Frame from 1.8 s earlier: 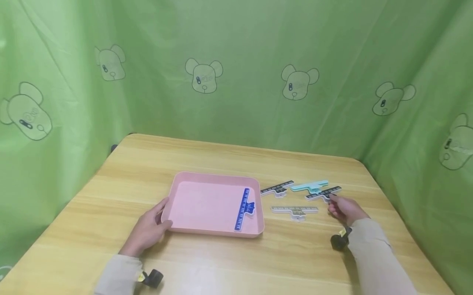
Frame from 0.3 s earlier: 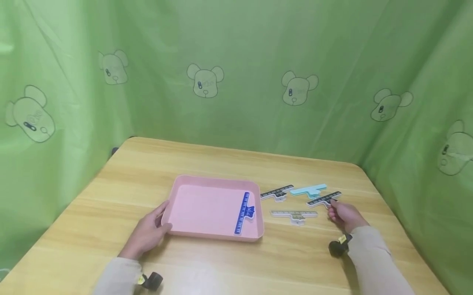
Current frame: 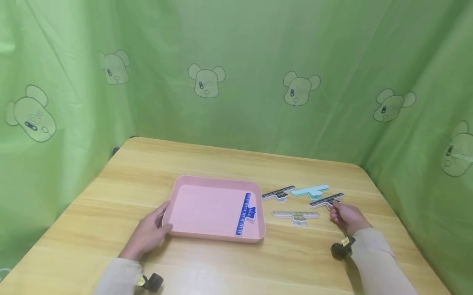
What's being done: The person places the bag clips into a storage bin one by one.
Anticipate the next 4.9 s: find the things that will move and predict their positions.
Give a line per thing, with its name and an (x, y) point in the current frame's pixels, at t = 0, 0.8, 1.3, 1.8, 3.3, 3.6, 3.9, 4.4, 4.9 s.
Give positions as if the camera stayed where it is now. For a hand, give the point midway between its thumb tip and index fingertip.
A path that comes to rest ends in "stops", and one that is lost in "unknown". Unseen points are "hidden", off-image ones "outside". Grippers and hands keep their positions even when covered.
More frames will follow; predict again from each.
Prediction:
black piano-key bag clip: (327, 201) (331, 202) (330, 201) (330, 199) (319, 188) (319, 189) (319, 185) (325, 184) (316, 184)
right hand: (339, 204) (344, 204) (343, 203) (343, 202) (333, 191) (333, 192) (333, 189) (338, 188) (330, 189)

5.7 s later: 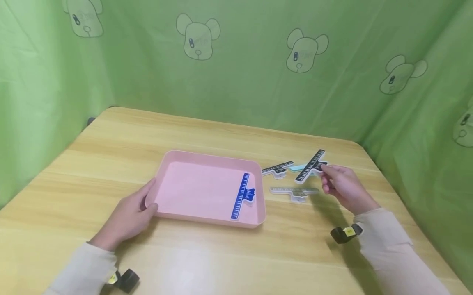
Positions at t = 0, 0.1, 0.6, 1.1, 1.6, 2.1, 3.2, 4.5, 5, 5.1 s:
black piano-key bag clip: (312, 166) (311, 166) (308, 168) (305, 166) (301, 167) (295, 167) (284, 168) (277, 170) stops
right hand: (328, 170) (328, 170) (325, 171) (322, 171) (318, 171) (312, 172) (302, 173) (295, 174) stops

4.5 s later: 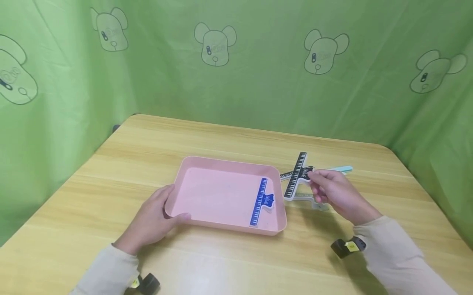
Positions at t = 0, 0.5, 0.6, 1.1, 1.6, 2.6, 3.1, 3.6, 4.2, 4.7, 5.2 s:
black piano-key bag clip: (297, 175) (294, 175) (293, 175) (290, 175) (286, 177) (279, 179) (274, 180) (271, 181) (268, 182) (262, 183) (257, 186)
right hand: (317, 179) (314, 179) (314, 179) (311, 179) (307, 180) (300, 183) (296, 184) (293, 185) (289, 185) (283, 186) (277, 187)

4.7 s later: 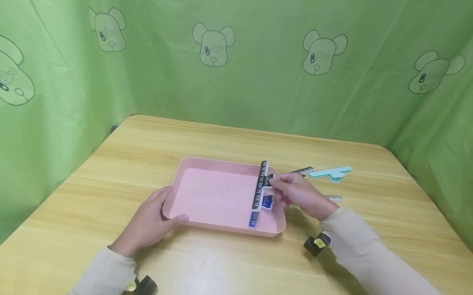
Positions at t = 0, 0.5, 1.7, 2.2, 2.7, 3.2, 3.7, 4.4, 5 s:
black piano-key bag clip: (261, 184) (256, 187) (249, 191) (246, 194) (245, 200) stops
right hand: (281, 187) (276, 188) (268, 189) (265, 190) (263, 189) (266, 188) (277, 180) (292, 177) (305, 180)

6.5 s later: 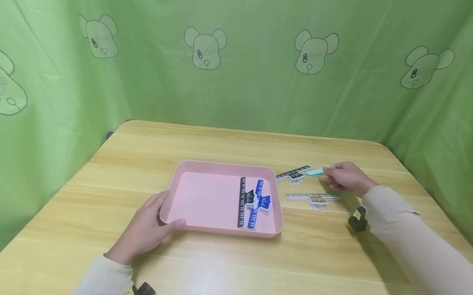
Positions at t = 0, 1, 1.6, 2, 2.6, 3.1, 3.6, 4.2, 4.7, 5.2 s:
turquoise bag clip: (318, 172) (329, 171) (329, 171) (329, 170) (331, 174) (334, 174) (336, 172) (333, 170) (330, 170) (329, 168)
right hand: (333, 174) (338, 177) (340, 176) (341, 176) (345, 173) (349, 173) (351, 172) (348, 170) stops

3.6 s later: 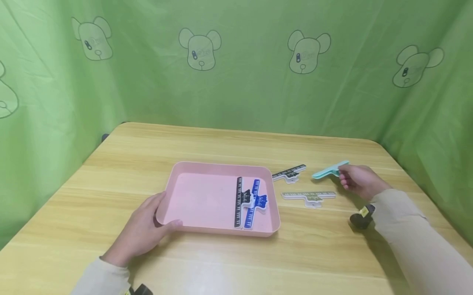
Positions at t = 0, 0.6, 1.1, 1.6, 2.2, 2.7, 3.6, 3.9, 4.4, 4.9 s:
turquoise bag clip: (331, 170) (328, 168) (325, 167) (324, 166) (322, 166) (318, 167) (313, 165) (310, 166) (305, 168) (304, 169)
right hand: (346, 170) (343, 168) (341, 168) (340, 167) (338, 167) (334, 167) (330, 167) (327, 167) (323, 168) (322, 170)

